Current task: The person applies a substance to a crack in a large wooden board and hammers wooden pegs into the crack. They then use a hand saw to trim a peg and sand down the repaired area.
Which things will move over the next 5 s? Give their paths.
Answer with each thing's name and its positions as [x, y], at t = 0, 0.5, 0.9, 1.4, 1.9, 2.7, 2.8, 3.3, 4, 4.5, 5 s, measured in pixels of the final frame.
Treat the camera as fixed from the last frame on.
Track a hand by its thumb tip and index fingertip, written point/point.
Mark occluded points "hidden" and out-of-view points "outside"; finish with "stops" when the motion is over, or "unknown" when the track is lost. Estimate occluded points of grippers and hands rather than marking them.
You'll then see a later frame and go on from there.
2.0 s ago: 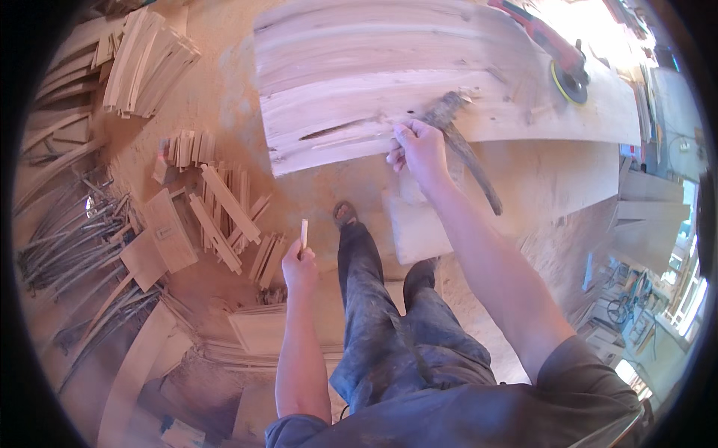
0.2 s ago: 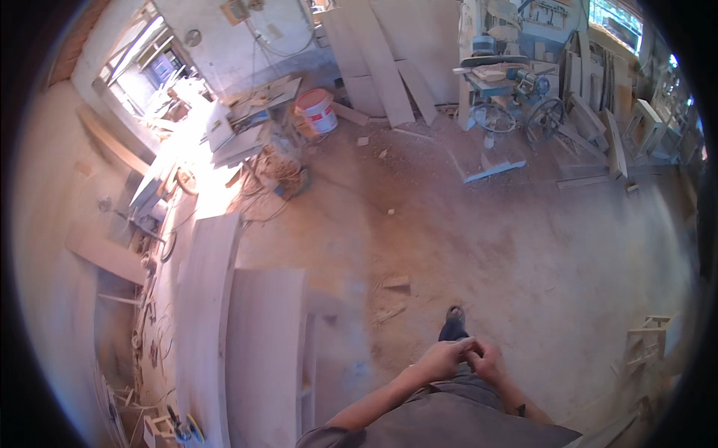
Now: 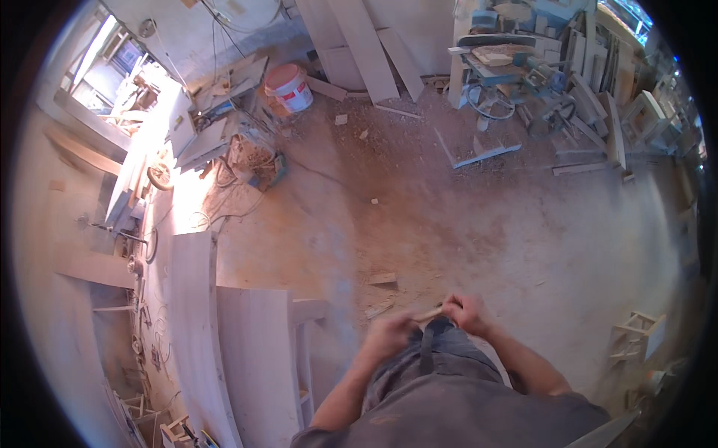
thin wooden strip: [430, 315] [437, 132] [384, 81] [326, 53] [308, 58] hidden hidden hidden [305, 65] [311, 50] [292, 39]
round red bucket lid: [283, 76] [283, 76] [283, 76] [283, 76] [282, 75] [284, 92] [283, 91] [282, 85] [278, 80] [281, 71] [278, 70]
left hand: [412, 323]/[412, 311] [338, 138]/[336, 135] [305, 103]/[303, 107] [293, 81]/[296, 83] [291, 86]/[295, 91] [300, 102]/[303, 107] [300, 101]/[302, 106] [300, 98]/[302, 101] [293, 97]/[296, 102] [290, 91]/[291, 96] [303, 96]/[303, 105]
right hand: [446, 306]/[449, 309] [453, 138]/[450, 141] [392, 85]/[390, 87] [335, 50]/[333, 51] [314, 53]/[315, 54] [297, 88]/[296, 89] [299, 91]/[299, 93] [300, 71]/[301, 72] [310, 58]/[310, 60] [317, 44]/[317, 47] [300, 35]/[299, 37]

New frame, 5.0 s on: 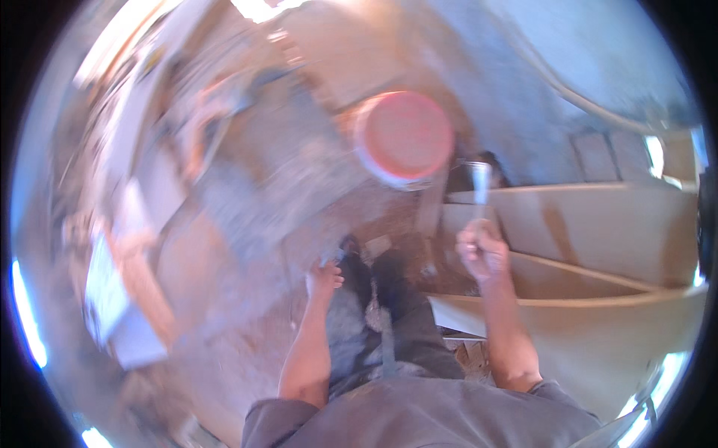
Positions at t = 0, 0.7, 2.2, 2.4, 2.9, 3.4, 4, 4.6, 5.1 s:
thin wooden strip: [480, 196] [206, 353] [97, 348] [98, 338] [104, 334] stops
left hand: [337, 262]/[331, 255] [291, 429]/[289, 425] [157, 422]/[159, 422] [156, 407]/[158, 407] [138, 391]/[139, 393] [103, 333]/[107, 333] stops
right hand: [490, 232]/[483, 228] [237, 364]/[233, 356] [100, 348]/[100, 347] [100, 337]/[99, 335] [104, 332]/[104, 330] [102, 338]/[101, 336] [104, 337]/[106, 337] [104, 339]/[106, 340] [110, 345]/[106, 341]

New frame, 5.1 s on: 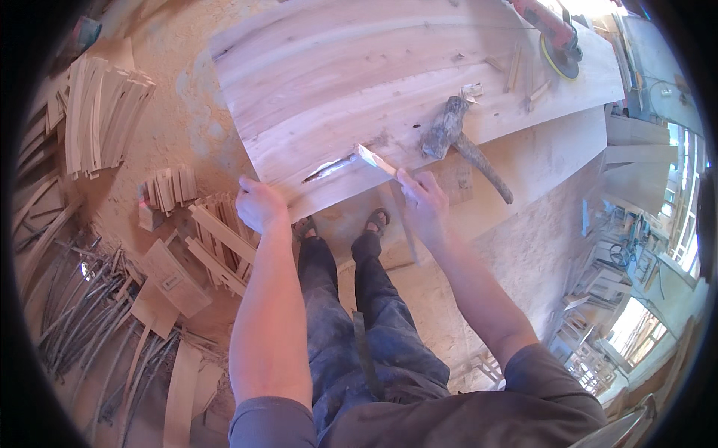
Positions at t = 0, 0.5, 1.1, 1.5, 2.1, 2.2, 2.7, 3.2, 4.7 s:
thin wooden strip: [381, 165] [365, 191] [338, 189] [335, 169] [346, 164] [346, 164] [346, 164] [346, 164] [379, 187]
heavy wooden-handled hammer: [467, 147] [467, 147] [467, 147] [467, 147] [467, 147] [461, 145] [434, 192] [455, 136] [455, 136]
left hand: [242, 176]/[257, 184] [240, 179]/[255, 185] [240, 177]/[255, 183] [239, 178]/[257, 185] [238, 181]/[251, 186] [239, 179]/[253, 185] [368, 175]/[363, 155] [249, 174]/[249, 175] [253, 171]/[258, 178]
right hand: [409, 191]/[402, 172] [394, 212]/[386, 193] [379, 208]/[361, 192] [375, 165]/[354, 160] [479, 164]/[487, 142] [477, 176]/[483, 161] [411, 223]/[419, 221] [399, 164]/[394, 145] [399, 213]/[393, 213]

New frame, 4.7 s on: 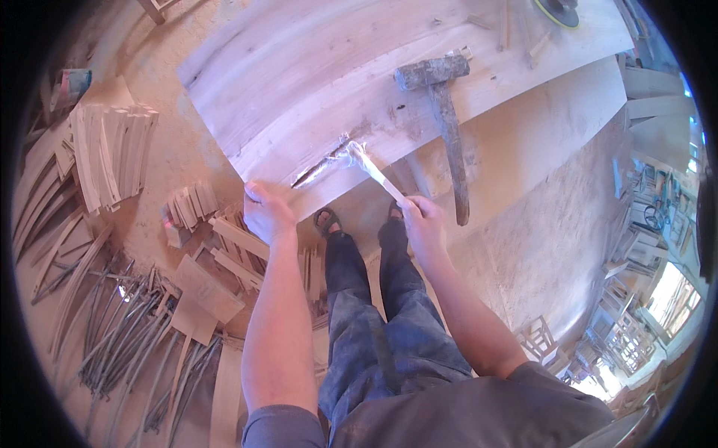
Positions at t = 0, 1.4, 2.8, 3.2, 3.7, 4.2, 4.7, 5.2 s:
thin wooden strip: [379, 177] [362, 148] [342, 157] [363, 157] [364, 170] [331, 162] [336, 160] [338, 149]
heavy wooden-handled hammer: [445, 114] [445, 114] [445, 114] [445, 114] [445, 114] [445, 114] [455, 109] [408, 173]
left hand: [249, 183]/[259, 187] [250, 181]/[262, 185] [250, 181]/[262, 184] [250, 182]/[265, 185] [251, 183]/[264, 185] [251, 181]/[265, 183] [252, 182]/[262, 184] [345, 157]/[291, 132]
right hand: [405, 202]/[399, 201] [412, 168]/[399, 152] [398, 160]/[378, 147] [382, 190]/[387, 190] [404, 186]/[397, 178] [373, 151]/[348, 139] [463, 140]/[476, 115] [403, 211]/[403, 198]

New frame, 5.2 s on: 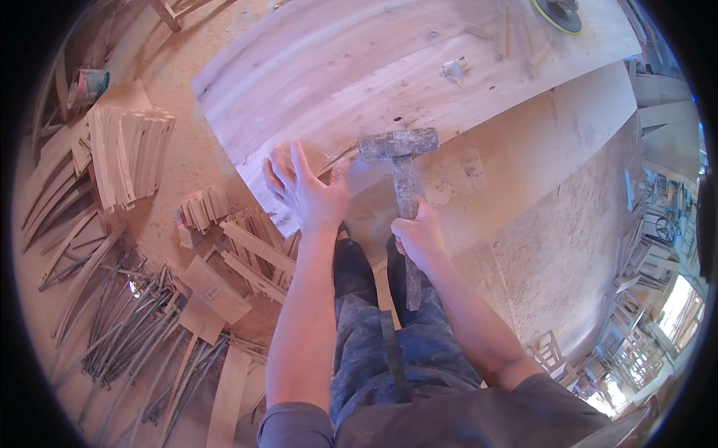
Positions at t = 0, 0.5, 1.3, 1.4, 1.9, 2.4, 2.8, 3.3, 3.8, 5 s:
thin wooden strip: [340, 158] [335, 162] [335, 158] [333, 162] [339, 160] [330, 167] [331, 164] [329, 173] stops
heavy wooden-handled hammer: [404, 183] [409, 174] [414, 197] [439, 186] [408, 190] [393, 176] [400, 173] [377, 181] [375, 182] [402, 209]
left hand: [345, 166]/[293, 142] [333, 165]/[266, 150] [334, 164]/[273, 152] [334, 166]/[276, 155] [332, 170]/[275, 153] [325, 169]/[269, 152] [322, 173]/[270, 154] [321, 172]/[269, 154] [285, 232]/[242, 228] [270, 311]/[259, 298]
right hand: [400, 220]/[402, 207] [402, 213]/[405, 198] [395, 223]/[407, 210] [410, 203]/[425, 194] [373, 205]/[384, 202] [383, 202]/[394, 197] [386, 198]/[394, 192] [373, 204]/[379, 197] [384, 201]/[394, 187] [396, 222]/[404, 218]

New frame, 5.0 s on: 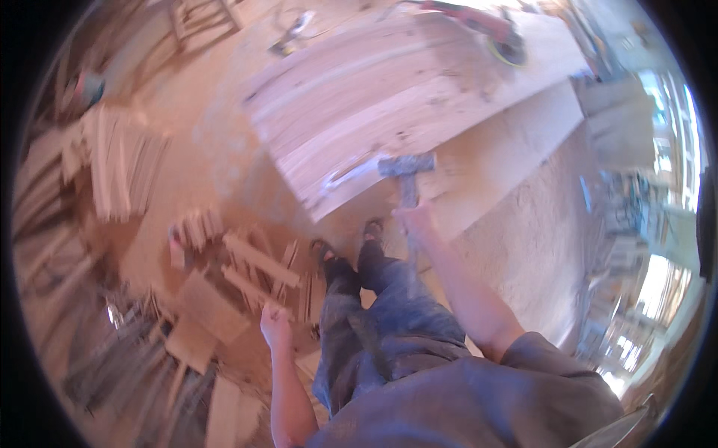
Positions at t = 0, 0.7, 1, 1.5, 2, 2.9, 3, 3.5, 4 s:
heavy wooden-handled hammer: [408, 193] [472, 183] [462, 194] [465, 204] stops
left hand: [282, 312]/[269, 303] [424, 128]/[429, 117] [427, 121]/[435, 115] [434, 145]/[435, 135] [322, 178]/[314, 172] [271, 343]/[272, 346] [268, 333]/[268, 335] [340, 271]/[336, 256] [464, 261]/[460, 253]
right hand: [398, 211]/[403, 208] [454, 187]/[455, 191] [450, 203]/[458, 204] [473, 88]/[475, 93] [449, 180]/[449, 178] [348, 270]/[346, 266] [374, 280]/[372, 274] [440, 354]/[439, 355] [448, 359]/[443, 360]

